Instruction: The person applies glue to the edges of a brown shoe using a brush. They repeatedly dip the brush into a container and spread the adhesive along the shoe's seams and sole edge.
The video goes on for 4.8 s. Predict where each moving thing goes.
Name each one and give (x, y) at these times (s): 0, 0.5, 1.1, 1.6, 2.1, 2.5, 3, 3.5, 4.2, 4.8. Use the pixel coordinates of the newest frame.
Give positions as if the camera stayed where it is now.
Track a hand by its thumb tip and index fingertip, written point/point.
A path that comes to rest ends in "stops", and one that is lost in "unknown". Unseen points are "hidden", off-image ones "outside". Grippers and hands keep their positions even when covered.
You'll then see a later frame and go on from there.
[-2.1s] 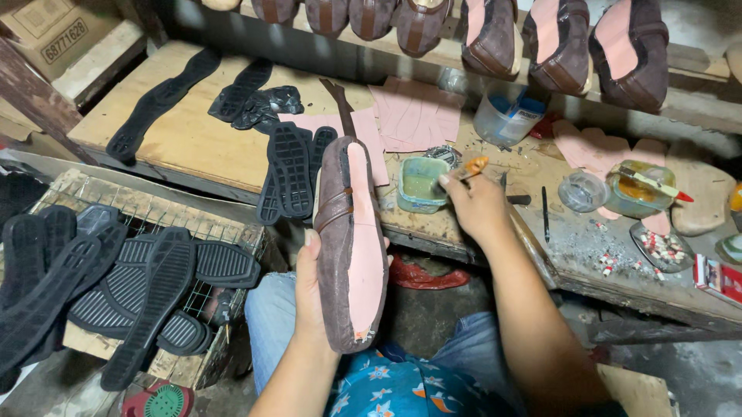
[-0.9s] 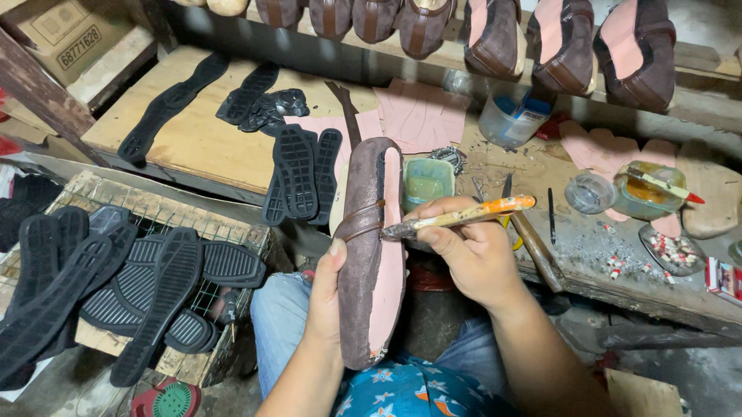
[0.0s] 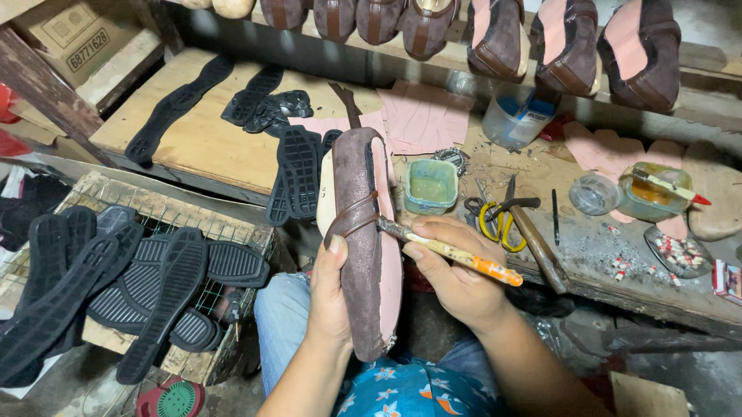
orange-handled glue brush: (450, 251) (443, 268) (445, 274) (458, 276) (446, 280) (442, 293) (467, 217) (464, 160) (461, 165) (456, 221)
left hand: (335, 239)/(363, 217) (331, 240)/(356, 217) (330, 245)/(358, 221) (328, 244)/(357, 218) (331, 245)/(355, 219) (328, 240)/(350, 216) (329, 238)/(372, 228) (320, 237)/(360, 224) (324, 239)/(365, 228) (331, 244)/(373, 230)
right hand: (412, 249)/(420, 228) (406, 264)/(413, 241) (404, 267)/(413, 245) (414, 273)/(422, 255) (409, 275)/(413, 252) (403, 289)/(406, 265) (437, 227)/(434, 213) (439, 171)/(442, 171) (441, 175)/(450, 177) (442, 224)/(433, 221)

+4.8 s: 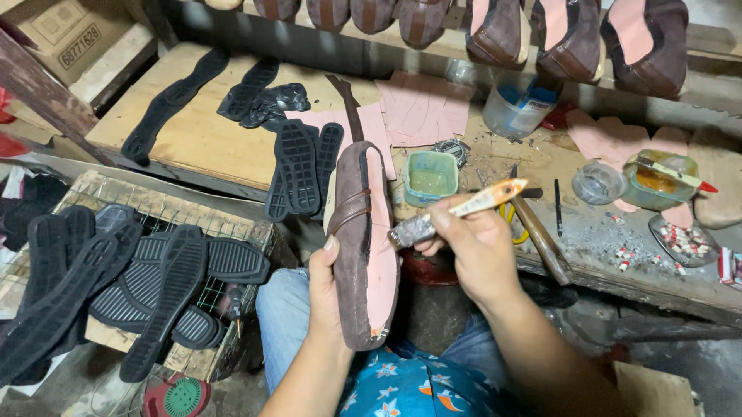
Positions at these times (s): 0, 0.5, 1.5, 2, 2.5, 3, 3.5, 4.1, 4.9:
brown suede shoe with pink underside: (363, 244) (353, 238) (329, 232) (326, 234) (327, 235) (337, 239) (336, 240) (338, 246) (321, 336)
orange-handled glue brush: (457, 212) (451, 237) (426, 244) (420, 266) (434, 304) (433, 260) (430, 282) (432, 319) (390, 318)
left hand: (330, 238)/(373, 223) (320, 245)/(352, 214) (306, 241)/(326, 206) (304, 239)/(326, 211) (304, 235)/(328, 214) (319, 239)/(336, 216) (316, 237)/(329, 219) (316, 242)/(339, 226) (282, 314)/(328, 289)
right hand: (442, 215)/(434, 213) (419, 251)/(417, 234) (389, 254)/(389, 235) (384, 276)/(386, 253) (395, 305)/(398, 285) (400, 266)/(399, 245) (393, 286)/(392, 264) (397, 324)/(395, 301) (363, 336)/(360, 327)

